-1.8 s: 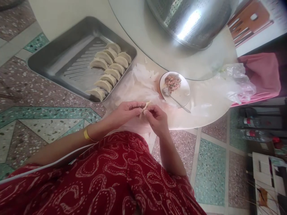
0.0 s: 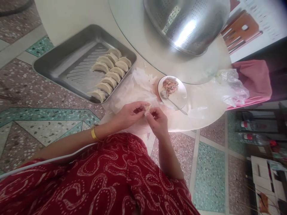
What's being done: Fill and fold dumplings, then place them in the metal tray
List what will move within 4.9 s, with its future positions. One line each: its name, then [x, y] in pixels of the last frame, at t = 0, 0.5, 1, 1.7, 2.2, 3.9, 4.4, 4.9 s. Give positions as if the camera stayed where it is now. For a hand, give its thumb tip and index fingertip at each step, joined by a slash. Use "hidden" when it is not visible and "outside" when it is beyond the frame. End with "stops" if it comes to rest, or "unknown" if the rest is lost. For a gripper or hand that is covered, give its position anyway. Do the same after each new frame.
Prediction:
round dumpling wrapper: [147, 109] [146, 111] [135, 98] [138, 103] [120, 102] [140, 103] [144, 101] [154, 109]
round dumpling wrapper: hidden [149, 115] [164, 112] [156, 96] [137, 89] stops
crumpled clear plastic bag: [231, 88] [231, 88] [231, 88] [231, 88] [231, 88] [227, 91] [228, 84] [225, 86]
left hand: [146, 112]/[150, 105] [146, 108]/[148, 100] [134, 93]/[135, 86] [135, 100]/[136, 93] [118, 94]/[117, 86] [142, 94]/[139, 87] [147, 95]/[140, 86] [156, 101]/[154, 93]
right hand: [145, 113]/[149, 116] [154, 113]/[155, 114] [175, 112]/[172, 110] [163, 95]/[164, 94] [143, 87]/[140, 80] [220, 101]/[219, 97] [200, 84]/[202, 84] [236, 97]/[237, 96]

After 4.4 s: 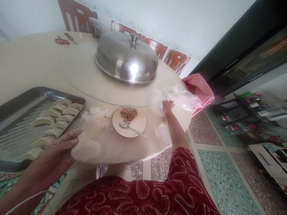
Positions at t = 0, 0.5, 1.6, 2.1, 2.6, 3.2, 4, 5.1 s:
round dumpling wrapper: [87, 148] [96, 155] [100, 153] [96, 147] [101, 147] [97, 157] stops
left hand: [84, 142]/[83, 132] [93, 146]/[95, 136] [93, 162]/[98, 156] [87, 151]/[90, 144] [91, 145]/[90, 145] [89, 173]/[90, 175] [90, 170]/[95, 166] [90, 164]/[92, 166]
right hand: [162, 102]/[164, 102] [174, 113]/[173, 113] [100, 162]/[95, 163] [98, 162]/[96, 160] [97, 162]/[98, 159] [100, 158]/[98, 164] [94, 164]/[95, 171] [91, 166]/[93, 173]

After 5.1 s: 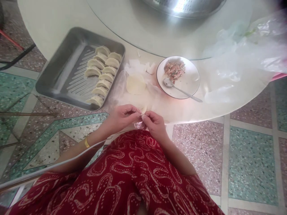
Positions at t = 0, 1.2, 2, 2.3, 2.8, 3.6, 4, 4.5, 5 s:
round dumpling wrapper: [143, 111] [145, 112] [142, 112] [142, 114] [143, 117] [159, 123] [153, 124] [146, 126] [147, 126]
round dumpling wrapper: hidden hidden hidden hidden [138, 115] [139, 103] [132, 104] stops
left hand: [140, 114]/[140, 116] [141, 115]/[142, 116] [138, 111]/[137, 116] [137, 111]/[135, 116] [139, 110]/[138, 114] [132, 99]/[131, 94] unknown
right hand: [141, 116]/[142, 121] [143, 116]/[145, 121] [141, 117]/[141, 120] [142, 116]/[141, 120] [142, 119]/[142, 123] [164, 120]/[160, 123] [157, 113]/[152, 118] [157, 118]/[154, 115] [155, 115]/[153, 113]

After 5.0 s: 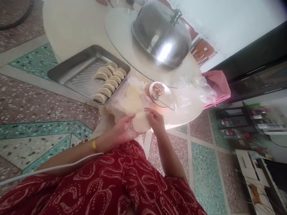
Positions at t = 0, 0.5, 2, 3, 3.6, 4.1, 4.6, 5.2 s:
round dumpling wrapper: [141, 122] [146, 111] [144, 110] [147, 111] [147, 112] [148, 112] [149, 108] [147, 110]
metal spoon: [162, 103] [163, 102] [159, 93] [165, 102] [167, 100] [167, 101] [165, 104] [162, 110]
left hand: [137, 113]/[146, 112] [142, 104]/[149, 104] [142, 104]/[147, 102] [143, 105]/[150, 104] [143, 106]/[151, 105] [144, 106]/[151, 106] [146, 102]/[152, 102] [142, 103]/[150, 104]
right hand: [149, 113]/[146, 113] [171, 106]/[170, 105] [163, 96]/[157, 94] [168, 105]/[164, 103] [173, 106]/[168, 104] [171, 107]/[167, 104] [174, 108]/[169, 107] [172, 121]/[170, 118]

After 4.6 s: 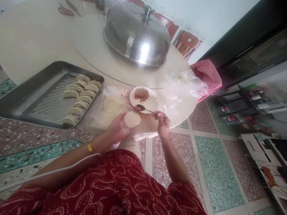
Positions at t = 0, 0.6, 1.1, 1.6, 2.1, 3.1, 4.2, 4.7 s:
metal spoon: [149, 111] [142, 122] [144, 129] [147, 124] [148, 104] [148, 110] [148, 103] [149, 103]
right hand: [159, 114]/[155, 113] [155, 133]/[152, 130] [155, 141]/[152, 141] [160, 133]/[156, 130] [152, 111]/[148, 108] [156, 112]/[152, 112] [153, 109]/[149, 107] [154, 110]/[150, 108]

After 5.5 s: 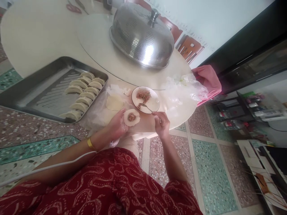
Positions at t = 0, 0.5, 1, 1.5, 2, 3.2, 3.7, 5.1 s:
round dumpling wrapper: [131, 118] [132, 117] [132, 117] [131, 117] [131, 117] [130, 120] [132, 124] [141, 133]
metal spoon: [149, 109] [152, 107] [155, 105] [144, 100] [146, 104] [143, 127] [153, 111] [153, 110]
left hand: [127, 110]/[136, 109] [127, 110]/[136, 109] [127, 110]/[135, 109] [125, 109]/[133, 109] [126, 109]/[135, 109] [124, 112]/[135, 113] [126, 114]/[137, 114] [135, 124]/[144, 122]
right hand: [155, 116]/[151, 114] [157, 111]/[153, 110] [161, 110]/[158, 109] [147, 105]/[142, 103] [153, 106]/[149, 106] [155, 138]/[153, 134] [163, 115]/[159, 114] [185, 115]/[179, 110]

